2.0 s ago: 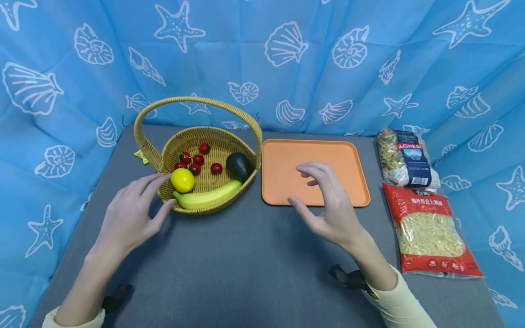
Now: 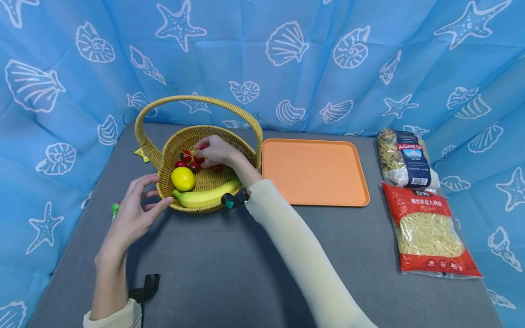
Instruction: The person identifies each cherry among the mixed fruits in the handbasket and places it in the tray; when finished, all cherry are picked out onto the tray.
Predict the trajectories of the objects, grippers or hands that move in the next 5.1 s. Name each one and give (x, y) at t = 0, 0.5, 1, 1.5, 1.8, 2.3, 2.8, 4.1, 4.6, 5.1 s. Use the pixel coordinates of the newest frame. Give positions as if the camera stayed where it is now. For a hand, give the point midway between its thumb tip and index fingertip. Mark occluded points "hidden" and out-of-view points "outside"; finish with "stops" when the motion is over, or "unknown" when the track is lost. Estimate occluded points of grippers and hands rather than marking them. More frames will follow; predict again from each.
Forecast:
red cherry: (199, 159) (197, 156) (200, 148) (226, 167) (257, 174) (291, 156) (281, 150) (276, 148) stops
right hand: (200, 151) (200, 155) (201, 150) (228, 167) (260, 176) (292, 158) (283, 151) (284, 144) (260, 166) (209, 164)

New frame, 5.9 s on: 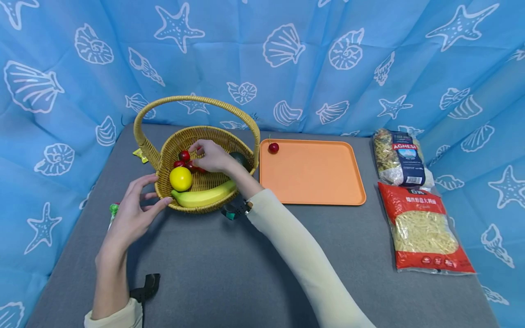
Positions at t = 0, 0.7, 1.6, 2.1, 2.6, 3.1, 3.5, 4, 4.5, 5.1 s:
red cherry: (208, 167) (199, 167) (206, 164) (255, 160) (302, 138) (299, 142) (290, 146) stops
right hand: (196, 158) (203, 168) (207, 165) (259, 162) (303, 137) (302, 141) (293, 147) (296, 144) (290, 140) (249, 163)

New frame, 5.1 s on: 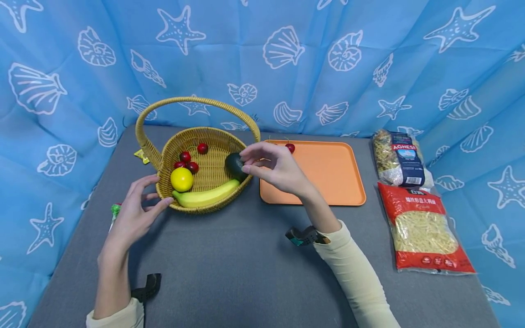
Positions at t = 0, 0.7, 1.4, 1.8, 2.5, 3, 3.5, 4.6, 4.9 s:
dark red cherry: (192, 168) (192, 168) (191, 165) (191, 166) (192, 164) (195, 159) (239, 162) (308, 148) (307, 148)
right hand: (249, 163) (199, 163) (193, 165) (194, 166) (195, 163) (196, 161) (243, 165) (311, 148) (310, 148)

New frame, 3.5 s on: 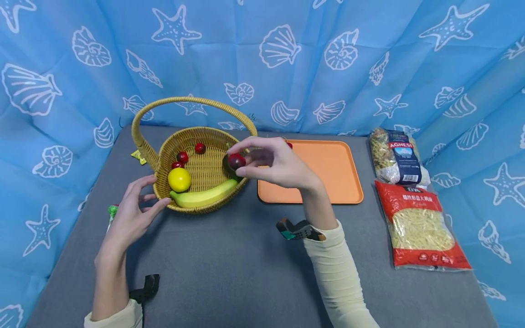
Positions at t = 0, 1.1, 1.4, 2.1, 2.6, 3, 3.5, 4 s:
dark red cherry: (236, 161) (305, 147) stops
right hand: (240, 165) (308, 147) (308, 147) (305, 140) (266, 159) (217, 167) (198, 154) (191, 156)

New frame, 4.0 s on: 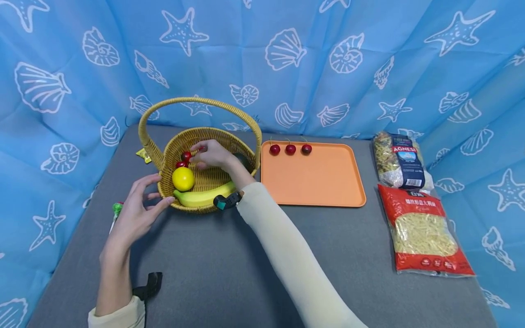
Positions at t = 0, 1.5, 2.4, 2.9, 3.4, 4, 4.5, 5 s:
red cherry: (186, 157) (182, 157) (180, 159) (179, 163) (181, 163) (186, 154) (202, 152) (255, 160)
right hand: (195, 156) (189, 161) (186, 158) (185, 162) (184, 164) (189, 156) (206, 154) (260, 162)

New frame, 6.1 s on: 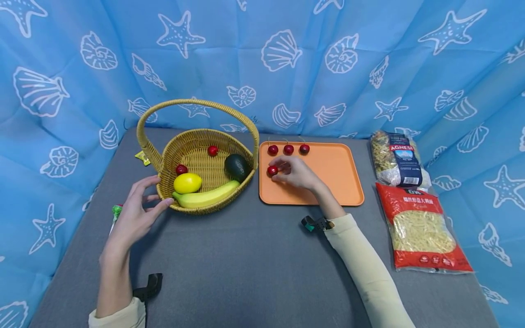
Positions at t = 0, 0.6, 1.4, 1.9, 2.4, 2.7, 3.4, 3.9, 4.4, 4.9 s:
red cherry: (181, 169) (181, 169) (181, 169) (181, 169) (181, 169) (181, 169) (181, 164) (191, 154) (206, 160) (272, 163)
right hand: (276, 173) (281, 165) (229, 171) (197, 161) (195, 163) (190, 163) (185, 164) (193, 157) (209, 162) (277, 165)

